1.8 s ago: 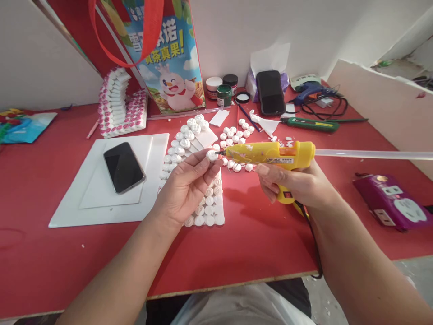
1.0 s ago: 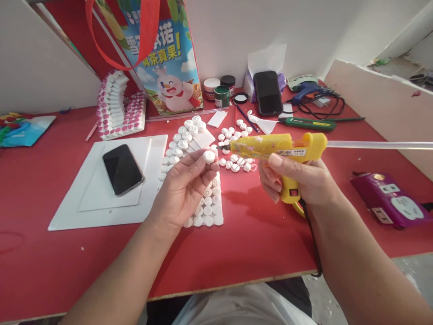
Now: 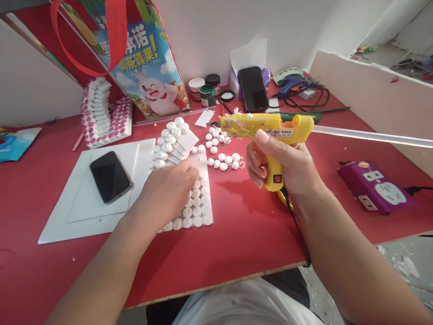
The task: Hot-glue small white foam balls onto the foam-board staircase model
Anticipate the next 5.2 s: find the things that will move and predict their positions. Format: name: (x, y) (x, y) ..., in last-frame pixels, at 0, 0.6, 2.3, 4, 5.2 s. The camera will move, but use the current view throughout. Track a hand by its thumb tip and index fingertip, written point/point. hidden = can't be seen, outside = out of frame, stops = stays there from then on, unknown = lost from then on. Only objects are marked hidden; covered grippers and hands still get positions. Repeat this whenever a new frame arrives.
yellow hot glue gun: (269, 131) (271, 131) (269, 133) (276, 127) (276, 125)
small white foam ball: (210, 162) (210, 162) (210, 162) (210, 162) (221, 170)
left hand: (183, 178)/(185, 189) (173, 179)/(184, 189) (180, 180)/(195, 168) unknown
right hand: (250, 129)/(259, 156) (251, 129)/(261, 157) (251, 134)/(254, 153) (254, 123)/(266, 159) (256, 120)/(257, 144)

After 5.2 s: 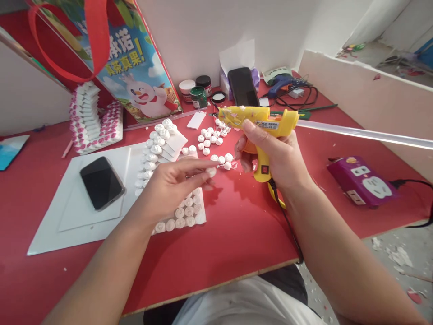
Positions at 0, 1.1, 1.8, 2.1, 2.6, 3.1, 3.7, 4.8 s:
yellow hot glue gun: (261, 125) (244, 134) (244, 135) (243, 137) (240, 141) (234, 149) (228, 153) (226, 160)
small white foam ball: (211, 172) (168, 163) (167, 164) (168, 165) (159, 164) (162, 163) stops
left hand: (215, 171)/(217, 163) (174, 164)/(181, 160) (173, 166)/(174, 158) (181, 170)/(180, 153) (175, 166)/(176, 153) (176, 163)/(177, 152) (180, 164)/(176, 152) (180, 163)/(177, 153)
right hand: (241, 120)/(244, 144) (224, 132)/(230, 146) (225, 133)/(229, 146) (225, 136)/(229, 154) (221, 145)/(229, 164) (214, 152)/(226, 175) (208, 155)/(224, 177) (202, 162)/(224, 189)

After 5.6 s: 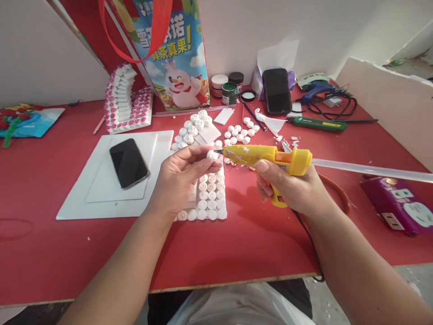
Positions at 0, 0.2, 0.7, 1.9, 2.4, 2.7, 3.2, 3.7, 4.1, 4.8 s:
right hand: (250, 160)/(237, 168) (252, 159)/(235, 163) (250, 160)/(237, 168) (253, 157)/(251, 179) (248, 162)/(250, 186) (249, 160)/(244, 179) (251, 158)/(248, 179) (251, 160)/(250, 182) (252, 158)/(256, 184) (252, 161)/(252, 183)

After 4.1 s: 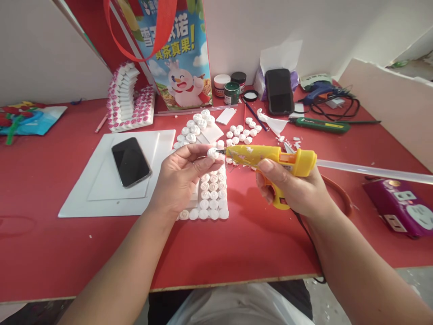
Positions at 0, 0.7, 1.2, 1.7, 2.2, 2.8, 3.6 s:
yellow hot glue gun: (275, 161) (274, 162) (303, 140) (307, 138) (313, 138) (316, 138) (312, 141)
left hand: (220, 157)/(210, 149) (216, 155)/(207, 147) (208, 166)/(214, 163) unknown
right hand: (256, 158)/(258, 184) (255, 161)/(254, 183) (291, 125)/(280, 156) (292, 125)/(278, 144) (299, 122)/(284, 155) (303, 123)/(293, 165) (300, 124)/(279, 153)

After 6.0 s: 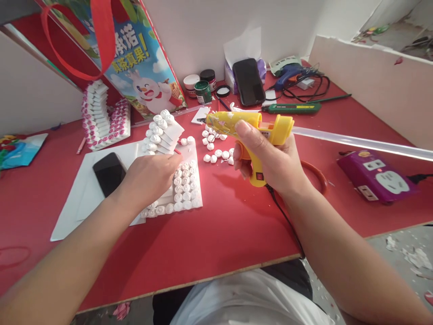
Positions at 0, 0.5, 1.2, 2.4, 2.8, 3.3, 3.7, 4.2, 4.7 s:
yellow hot glue gun: (253, 129) (255, 126) (254, 122) (251, 124) (276, 110) (278, 108) (277, 109) (269, 117) (259, 147)
white foam-board staircase model: (170, 164) (170, 164) (166, 166) (172, 194) (166, 188) stops
small white foam ball: hidden hidden hidden (178, 117) (178, 117) (178, 117) (177, 114) (187, 162) (181, 161)
left hand: (169, 164)/(176, 170) (211, 203)/(219, 197) (172, 162)/(134, 130) (168, 184)/(138, 147) (177, 183)/(181, 153) (182, 118)/(186, 114) (184, 117)/(181, 118) (203, 165)/(209, 162) (195, 166)/(192, 159)
right hand: (233, 118)/(230, 137) (239, 116)/(234, 136) (243, 110)/(244, 142) (240, 112)/(240, 145) (271, 93)/(262, 126) (270, 95)/(260, 131) (270, 95)/(260, 134) (256, 101)/(242, 146) (256, 139)/(247, 169)

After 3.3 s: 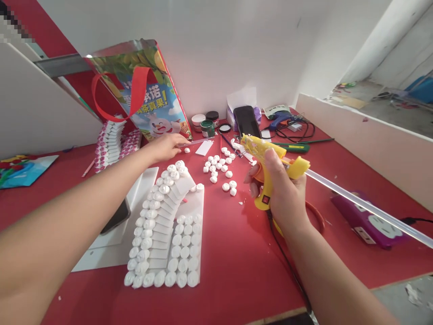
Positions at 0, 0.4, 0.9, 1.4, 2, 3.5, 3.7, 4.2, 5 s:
yellow hot glue gun: (271, 157) (270, 158) (264, 173) (257, 191) (251, 186) (276, 170) (271, 177) (252, 195) (248, 197)
small white foam ball: (187, 150) (185, 150) (198, 213) (189, 202) (137, 192) (222, 229) stops
small white foam ball: (226, 187) (226, 187) (226, 187) (226, 187) (226, 187) hidden (212, 200) (193, 200) (194, 198)
left hand: (187, 151)/(191, 147) (189, 150)/(186, 150) (208, 207)/(212, 201) (199, 203)/(196, 195) (153, 190)/(146, 181) (220, 189)/(225, 195) (216, 203)/(224, 196) (197, 200)/(197, 193) (198, 197)/(197, 190)
right hand: (264, 148)/(257, 172) (264, 147)/(257, 176) (253, 164)/(242, 191) (254, 186)/(246, 209) (246, 182)/(237, 200) (274, 158)/(260, 185) (267, 168)/(253, 190) (243, 195)/(242, 218) (232, 200)/(246, 223)

